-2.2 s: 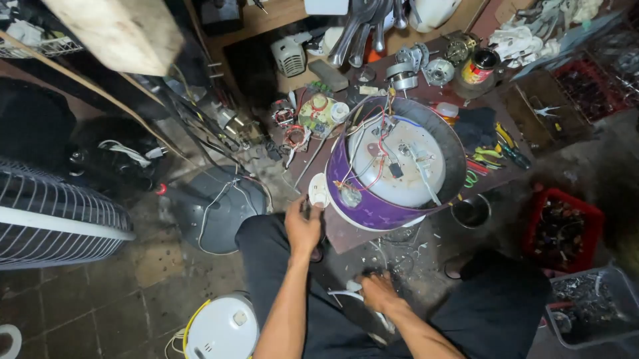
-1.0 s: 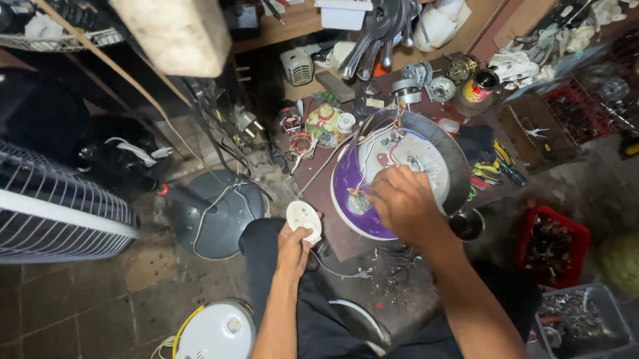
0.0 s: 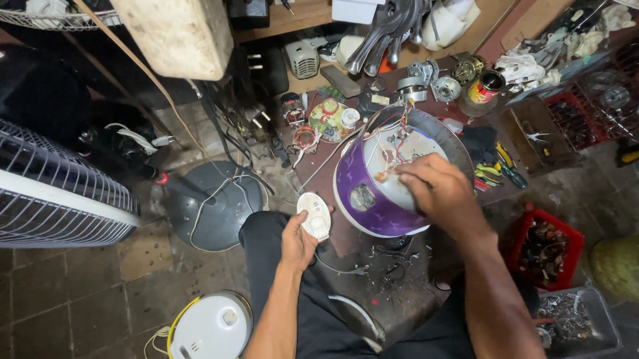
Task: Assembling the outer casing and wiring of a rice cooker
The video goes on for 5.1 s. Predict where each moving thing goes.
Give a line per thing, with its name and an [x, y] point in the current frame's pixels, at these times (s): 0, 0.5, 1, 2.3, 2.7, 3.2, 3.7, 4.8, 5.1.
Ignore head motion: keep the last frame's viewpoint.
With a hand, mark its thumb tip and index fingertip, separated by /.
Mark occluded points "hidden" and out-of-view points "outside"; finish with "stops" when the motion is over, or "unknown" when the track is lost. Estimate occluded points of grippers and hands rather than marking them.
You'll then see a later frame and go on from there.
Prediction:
white oval control panel: [313, 216] [320, 220] [340, 220] [319, 208] [328, 206] [337, 207] [339, 205] [346, 202] [347, 200]
small wired circuit board: [382, 177] hidden hidden [344, 200] [340, 199] [342, 204] [343, 204] [347, 201] [348, 201]
left hand: [306, 210]/[322, 201] [328, 218]/[333, 200] [350, 224]/[357, 203] [294, 189]/[334, 186] [318, 191]/[329, 187] [334, 183]/[331, 181] [332, 182]/[342, 188] [333, 187]/[350, 179] [332, 191]/[349, 177]
right hand: [399, 177]/[396, 172] [387, 191]/[384, 190] [383, 193]/[377, 193] [351, 203]/[349, 199] [346, 201]/[345, 198] [349, 204]/[351, 200] [353, 205]/[352, 200] [359, 201]/[356, 197] [357, 201]/[355, 196]

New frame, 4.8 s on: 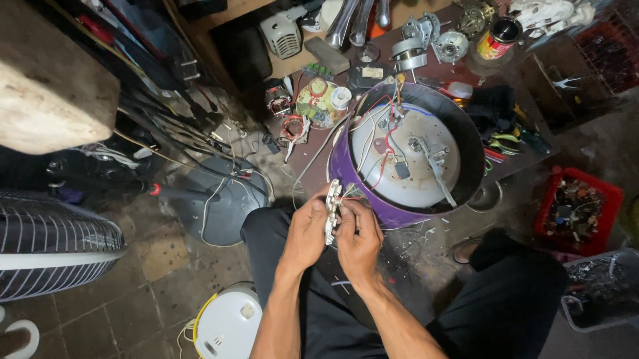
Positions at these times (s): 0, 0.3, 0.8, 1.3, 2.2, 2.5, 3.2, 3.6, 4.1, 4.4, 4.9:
left hand: [314, 197]/[336, 181] [311, 206]/[334, 181] [312, 202]/[334, 175] [318, 196]/[335, 173] [313, 196]/[325, 177] [321, 197]/[327, 173] [319, 192]/[333, 171] [322, 196]/[334, 175] [328, 197]/[335, 173] [327, 194]/[337, 173] [336, 203]/[340, 188]

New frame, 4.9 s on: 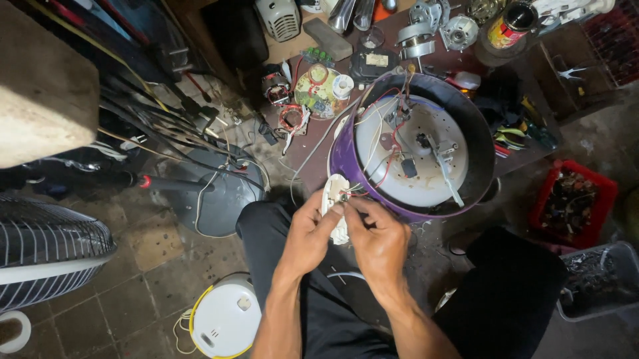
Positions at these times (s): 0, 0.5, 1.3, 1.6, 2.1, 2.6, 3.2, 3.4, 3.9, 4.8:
white oval control panel: [336, 207] [337, 207] [339, 207] [340, 207] [340, 205] [337, 196] [339, 194] [339, 194] [339, 188] [336, 198]
left hand: [341, 207]/[345, 190] [345, 202]/[354, 201] [346, 207]/[353, 197] [347, 201]/[346, 179] [343, 205]/[350, 187] [337, 203]/[342, 174] [341, 201]/[348, 176] [341, 199]/[349, 176] [344, 198]/[346, 172] [339, 198]/[344, 180]
right hand: [345, 206]/[347, 199] [352, 210]/[351, 203] [357, 209]/[358, 201] [359, 209]/[361, 200] [356, 207]/[359, 199] [355, 210]/[355, 195] [357, 203]/[350, 192] [356, 200]/[355, 200] [360, 205]/[348, 191] [352, 201]/[350, 192]

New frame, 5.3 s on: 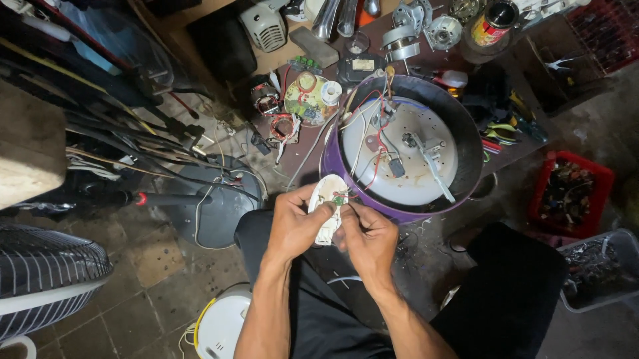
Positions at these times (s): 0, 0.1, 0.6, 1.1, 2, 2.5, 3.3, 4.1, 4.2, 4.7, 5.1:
right hand: [343, 211]/[341, 202] [343, 211]/[342, 202] [344, 209]/[343, 200] [343, 212]/[340, 204] [346, 211]/[345, 212] [348, 212]/[348, 209] [344, 205]/[344, 198] [340, 207]/[349, 221] [339, 207]/[347, 220] [341, 208]/[339, 218] [353, 209]/[349, 203]

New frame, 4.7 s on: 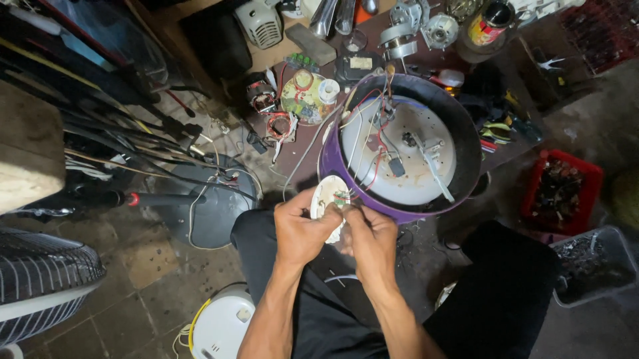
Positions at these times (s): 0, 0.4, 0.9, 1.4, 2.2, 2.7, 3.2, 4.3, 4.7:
yellow-handled pliers: hidden hidden hidden hidden hidden hidden [479, 241] [368, 237] [375, 235]
left hand: [332, 207]/[330, 192] [336, 205]/[334, 191] [338, 205]/[338, 192] [334, 206]/[337, 193] [325, 206]/[325, 191] [330, 201]/[334, 193] [330, 202]/[335, 193] [331, 201]/[340, 194] [333, 206]/[342, 198]
right hand: [342, 208]/[340, 219] [354, 209]/[350, 204] [354, 210]/[349, 210] [354, 209]/[352, 220] [502, 221]/[474, 228] [456, 175]/[454, 173] [477, 246]/[458, 241] [363, 238]/[360, 254] [368, 245]/[377, 257]

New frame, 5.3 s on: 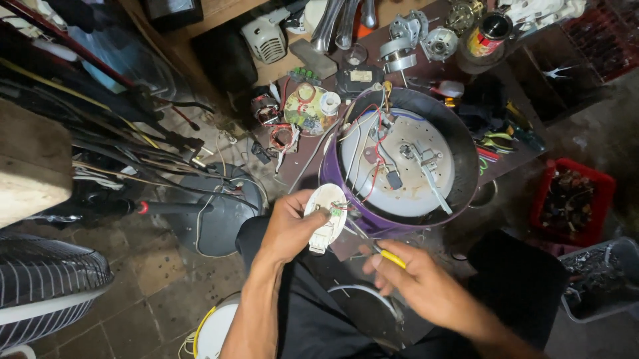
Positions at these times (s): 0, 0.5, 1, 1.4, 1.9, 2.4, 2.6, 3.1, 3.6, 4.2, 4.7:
white oval control panel: [326, 216] [323, 218] [326, 221] [333, 226] [336, 235] [333, 225] [333, 225] [341, 221] [350, 219] stops
small wired circuit board: [335, 210] [331, 208] [333, 209] [338, 219] [345, 229] [344, 219] [344, 219] hidden hidden hidden hidden
yellow-handled pliers: [381, 251] [408, 272] [457, 234] hidden hidden hidden hidden hidden hidden hidden hidden
left hand: [327, 214]/[336, 197] [330, 212]/[323, 205] [313, 224]/[332, 207] [343, 249]/[320, 212] [311, 223]/[346, 233] [311, 202]/[345, 226] [315, 198]/[343, 227] [325, 195]/[351, 219] [332, 197]/[351, 218] [338, 212]/[345, 223] [358, 235]/[332, 201]
right hand: [375, 262]/[363, 261] [390, 268]/[390, 261] [460, 248]/[446, 241] [448, 204]/[455, 200] [436, 200]/[456, 182] [478, 206]/[488, 197] [483, 236]/[485, 231] [383, 258]/[384, 248] [380, 239]/[388, 224] [363, 243]/[382, 227] [353, 237]/[379, 221]

